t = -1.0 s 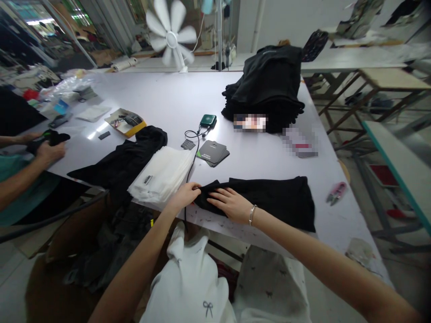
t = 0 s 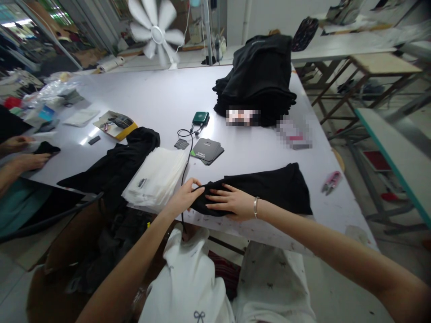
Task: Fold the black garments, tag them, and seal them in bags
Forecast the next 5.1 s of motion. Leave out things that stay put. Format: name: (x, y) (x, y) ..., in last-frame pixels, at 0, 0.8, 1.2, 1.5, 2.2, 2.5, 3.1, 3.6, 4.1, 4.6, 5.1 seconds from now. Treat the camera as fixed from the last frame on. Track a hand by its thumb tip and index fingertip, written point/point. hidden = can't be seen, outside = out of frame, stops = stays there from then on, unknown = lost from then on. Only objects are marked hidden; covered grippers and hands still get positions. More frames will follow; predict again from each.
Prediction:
black garment: (252, 191) (272, 193) (265, 194) (262, 190) (257, 187) (257, 186) (257, 177) (257, 179) (257, 181) (266, 224) (269, 228)
left hand: (205, 190)/(203, 190) (251, 238)/(251, 232) (264, 245)/(260, 226) (257, 212)/(250, 218) (251, 193)/(248, 190) (249, 194)/(247, 189) (267, 218)/(267, 186) (264, 224)/(258, 189) (265, 234)/(261, 193) (251, 267)/(267, 228) (254, 240)/(270, 228)
right hand: (226, 217)/(208, 207) (284, 241)/(269, 234) (294, 225)/(292, 228) (285, 214)/(284, 216) (275, 194)/(280, 183) (274, 197)/(267, 185) (253, 203)/(251, 186) (256, 201)/(254, 184) (256, 201)/(256, 185) (299, 289)/(272, 227) (293, 253)/(273, 230)

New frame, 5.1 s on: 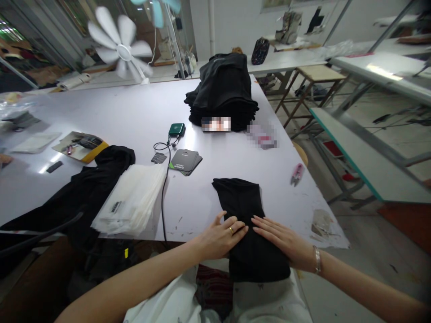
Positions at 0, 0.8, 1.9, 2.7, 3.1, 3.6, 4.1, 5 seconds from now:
black garment: (249, 228) (237, 207) (233, 223) (231, 214) (234, 212) (233, 211) (226, 210) (217, 194)
left hand: (236, 244)/(249, 228) (227, 191)/(226, 191) (227, 208)/(219, 201) (219, 191)/(215, 186) (220, 192)/(219, 198) (216, 191)/(217, 195) (216, 187)/(219, 181) (207, 190)/(208, 180)
right hand: (274, 247)/(253, 230) (252, 201)/(254, 196) (239, 218)/(231, 199) (229, 192)/(234, 200) (234, 188)/(238, 194) (230, 187)/(232, 185) (223, 203)/(218, 196) (225, 201)/(230, 188)

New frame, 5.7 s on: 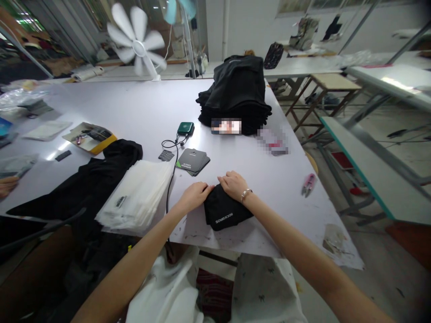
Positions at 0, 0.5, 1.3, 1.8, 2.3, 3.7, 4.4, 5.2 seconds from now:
black garment: (228, 206) (230, 211) (227, 196) (222, 193) (222, 193) (250, 211) (246, 206) (245, 206)
dark card with green corner: (193, 161) (193, 161) (193, 161) (189, 159) (196, 152) (243, 195) (237, 196) (234, 198)
left hand: (213, 185)/(208, 194) (221, 194)/(216, 181) (227, 203)/(212, 175) (210, 185)/(197, 168) (201, 180)/(190, 170) (254, 222)/(252, 194) stops
right hand: (219, 177)/(224, 183) (224, 182)/(222, 180) (212, 178)/(210, 173) (191, 159)/(198, 152) (199, 145)/(203, 150) (256, 203)/(253, 182) (251, 200)/(252, 197) (253, 194)/(254, 199)

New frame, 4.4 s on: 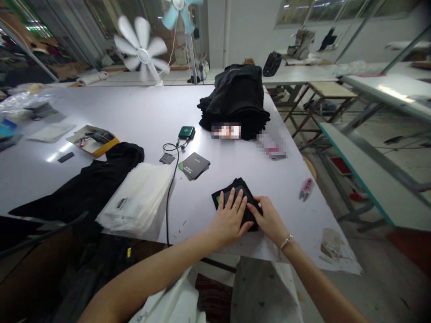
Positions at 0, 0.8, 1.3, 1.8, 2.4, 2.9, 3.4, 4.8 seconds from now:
black garment: (245, 210) (243, 209) (245, 220) (233, 187) (251, 218) (242, 199) (235, 182) (241, 221)
dark card with green corner: (236, 199) (233, 201) (224, 206) (219, 207) (233, 203) (228, 203) (224, 202) (241, 206)
small dark tag: hidden hidden hidden (167, 156) (222, 166) (169, 154) (173, 149) (261, 196)
left hand: (253, 224)/(247, 198) (254, 224)/(248, 198) (255, 235)/(250, 202) (252, 232)/(249, 202) (257, 232)/(252, 200) unknown
right hand: (249, 204)/(251, 201) (251, 198)/(253, 203) (174, 162)/(177, 164) (167, 162)/(171, 154) (217, 164)/(222, 164) (170, 151)/(171, 152) (171, 151)/(170, 150) (261, 190)/(265, 192)

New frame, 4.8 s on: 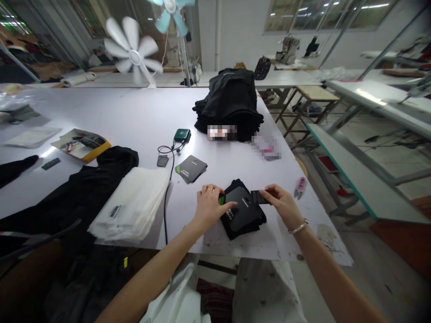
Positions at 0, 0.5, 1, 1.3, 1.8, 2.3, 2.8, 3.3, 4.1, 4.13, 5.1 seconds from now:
black garment: (243, 221) (243, 221) (243, 221) (243, 221) (243, 221) (245, 216) (246, 215) (245, 213) (248, 219) (248, 219) (255, 225)
dark card with green corner: (240, 207) (239, 207) (238, 207) (228, 191) (194, 167) (187, 172) stops
dark card with green corner: hidden hidden hidden (237, 215) (237, 215) (238, 208) (238, 206) (237, 207) (237, 211) (238, 211) (249, 218)
small dark tag: (259, 196) (263, 200) (267, 202) (248, 215) (247, 212) (245, 202) (241, 205) (242, 206) (245, 207) (245, 207) (255, 219)
left hand: (235, 203)/(225, 194) (233, 201)/(224, 201) (230, 195)/(223, 200) (220, 181)/(217, 187) (204, 169)/(199, 159) (248, 228)/(244, 201) (248, 224)/(235, 196) (251, 225)/(237, 196) (249, 234)/(240, 199) (249, 235)/(240, 199) (146, 199)/(146, 199)
right hand: (260, 191)/(263, 193) (264, 194)/(266, 195) (267, 196)/(268, 198) (249, 208)/(250, 210) (247, 205)/(249, 207) (245, 200)/(249, 194) (237, 199)/(244, 193) (239, 198)/(243, 192) (246, 212)/(242, 201) (246, 212)/(242, 200) (259, 223)/(258, 209)

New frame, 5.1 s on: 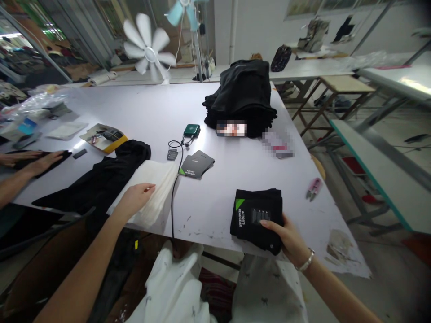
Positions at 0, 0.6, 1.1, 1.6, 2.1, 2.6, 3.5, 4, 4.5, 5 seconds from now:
black garment: (258, 223) (258, 222) (258, 222) (258, 222) (284, 223) (248, 234) (240, 234) (240, 236) stops
dark card with green corner: (251, 214) (252, 213) (251, 213) (251, 213) (275, 218) (249, 263) (230, 259) (229, 262) (226, 263) (231, 261)
small dark tag: (260, 216) (259, 216) (259, 216) (259, 216) (286, 219) (256, 249) (247, 247) (246, 250) stops
translucent plastic bag: (145, 188) (146, 190) (147, 189) (146, 189) (219, 194) (230, 199) (205, 217) (146, 190) (143, 193) (143, 192)
left hand: (155, 189)/(156, 189) (153, 189)/(151, 193) (155, 186)/(153, 192) (152, 184)/(151, 187) (226, 210)/(223, 213) (228, 210)/(228, 210) (192, 211)/(204, 212) (128, 209)/(143, 195) (138, 219)/(143, 202) (138, 210)/(142, 203)
right hand: (263, 221)/(264, 207) (263, 220)/(263, 205) (262, 220)/(263, 208) (262, 220)/(263, 208) (287, 224)/(287, 209) (261, 249)/(243, 232) (253, 247)/(238, 228) (253, 252)/(236, 229) (252, 252)/(235, 232) (255, 254)/(237, 234)

